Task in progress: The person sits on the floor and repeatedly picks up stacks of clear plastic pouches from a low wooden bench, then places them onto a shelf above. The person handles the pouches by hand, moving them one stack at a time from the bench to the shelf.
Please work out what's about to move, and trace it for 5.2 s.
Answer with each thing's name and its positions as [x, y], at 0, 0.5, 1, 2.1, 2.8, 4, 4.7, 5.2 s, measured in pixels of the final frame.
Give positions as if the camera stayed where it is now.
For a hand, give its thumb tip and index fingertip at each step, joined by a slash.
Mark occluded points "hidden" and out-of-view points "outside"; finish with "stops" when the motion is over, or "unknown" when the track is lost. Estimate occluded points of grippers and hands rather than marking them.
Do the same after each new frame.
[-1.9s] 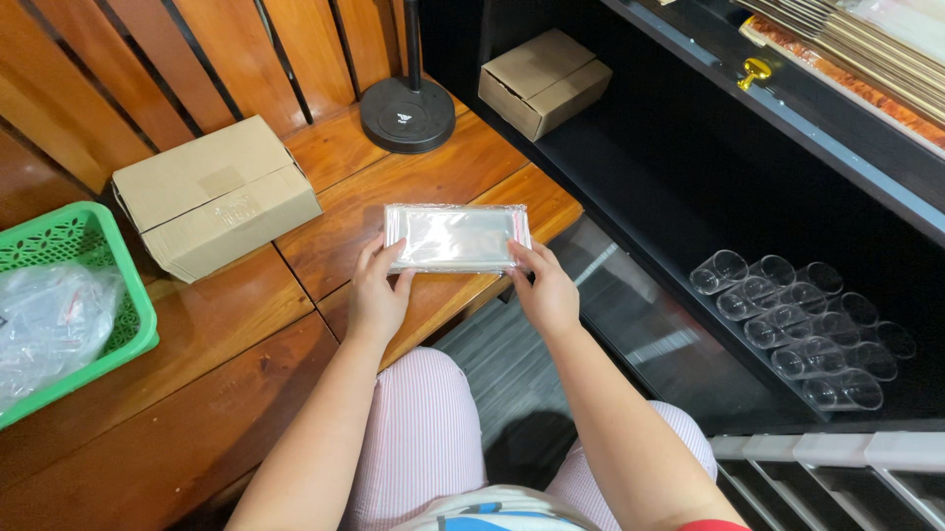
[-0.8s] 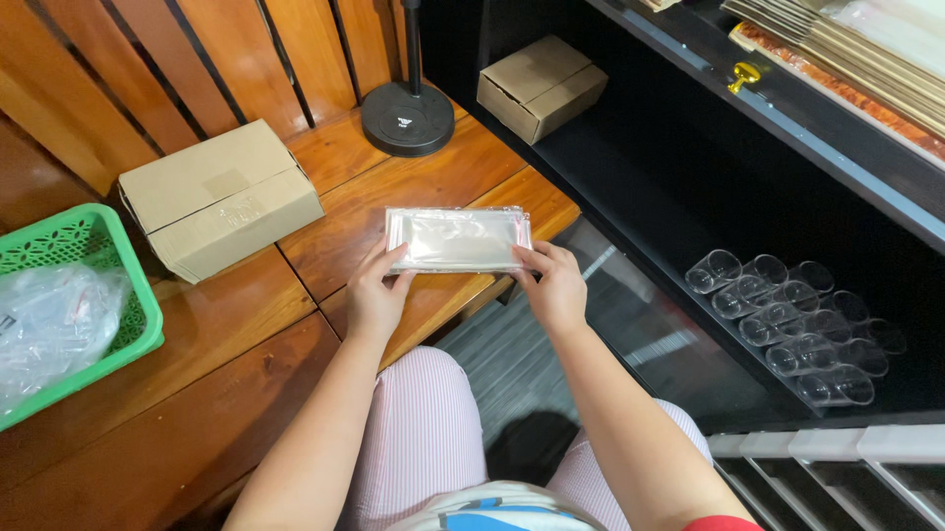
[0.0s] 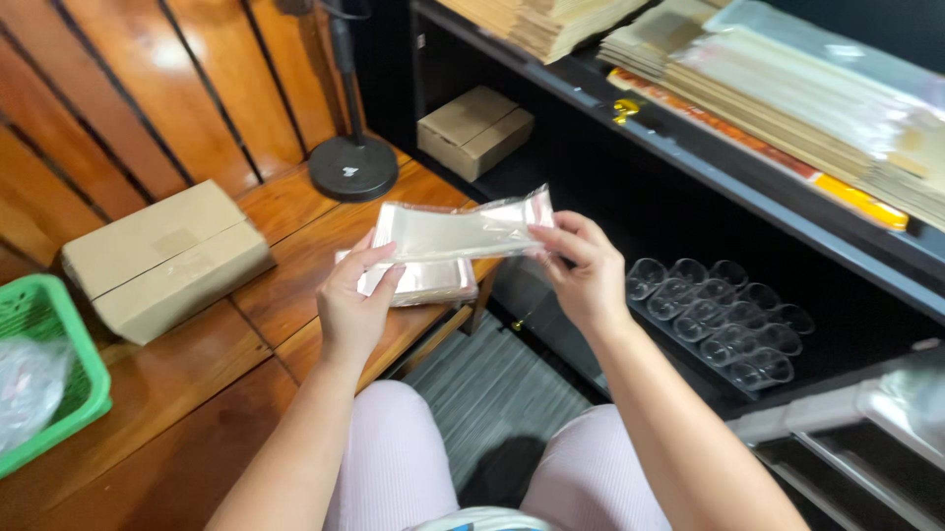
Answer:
stack of clear plastic pouches: [462, 232] [674, 96] [889, 9] [858, 49] [890, 50] hidden hidden hidden
left hand: [398, 269]/[393, 246] [563, 124]/[564, 107] [757, 30]/outside [745, 40]/[742, 4] [675, 120]/[669, 88] [375, 304]/[360, 290] [378, 315]/[357, 279] [383, 312]/[357, 278]
right hand: [533, 250]/[532, 230] [764, 139]/[779, 108] outside [908, 110]/[926, 88] [803, 171]/[814, 155] [459, 308]/[466, 276] [445, 301]/[456, 269] [446, 302]/[456, 268]

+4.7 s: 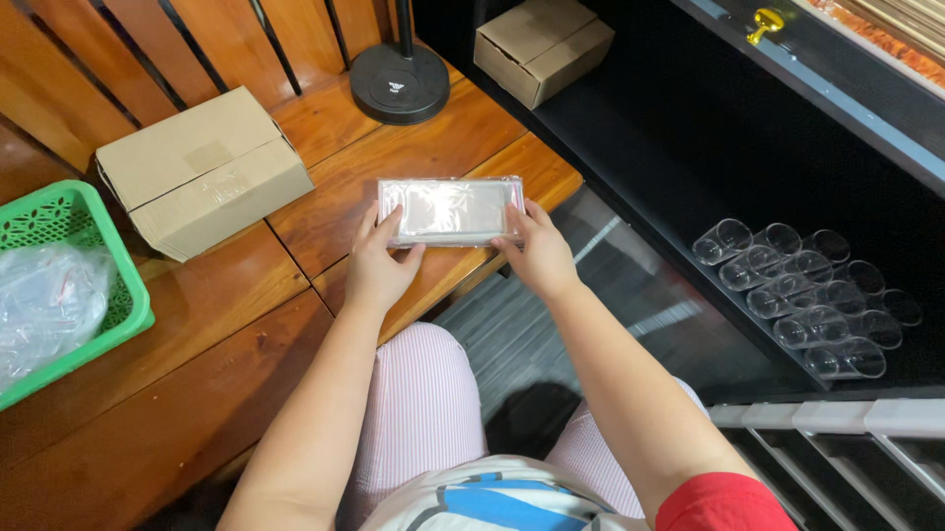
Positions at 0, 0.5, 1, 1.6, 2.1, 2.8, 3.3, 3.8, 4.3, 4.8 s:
left hand: [420, 250]/[400, 208] [426, 248]/[401, 207] [425, 250]/[403, 212] [417, 246]/[401, 214] [413, 239]/[400, 211] [405, 230]/[398, 212] [406, 229]/[398, 210] [408, 230]/[400, 211] [406, 231]/[398, 212] [400, 228]/[391, 211]
right hand: [493, 242]/[508, 207] [495, 243]/[510, 206] [496, 245]/[509, 211] [496, 244]/[508, 213] [499, 241]/[510, 212] [505, 229]/[508, 217] [507, 228]/[511, 214] [511, 230]/[513, 212] [508, 228]/[513, 211] [509, 221]/[515, 203]

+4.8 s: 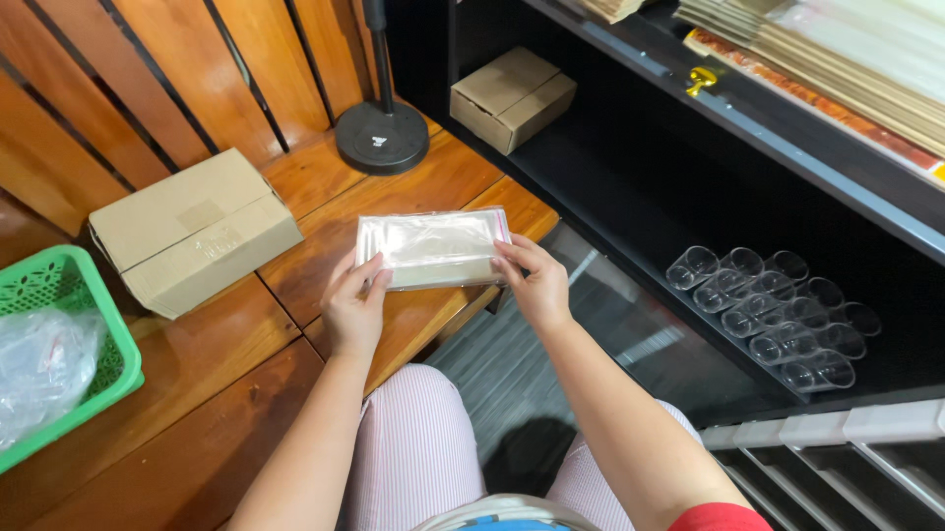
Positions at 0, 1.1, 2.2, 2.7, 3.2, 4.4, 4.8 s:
stack of clear plastic pouches: [439, 248] outside outside outside outside hidden hidden
stack of clear plastic pouches: hidden [655, 294] [655, 294] [655, 294] [655, 294] [443, 257] [440, 254]
left hand: [389, 271]/[380, 255] [760, 4]/outside outside outside [823, 33]/outside [403, 295]/[388, 261] [401, 287]/[392, 260]
right hand: [492, 259]/[496, 242] outside outside outside outside [483, 285]/[500, 245] [487, 279]/[493, 249]

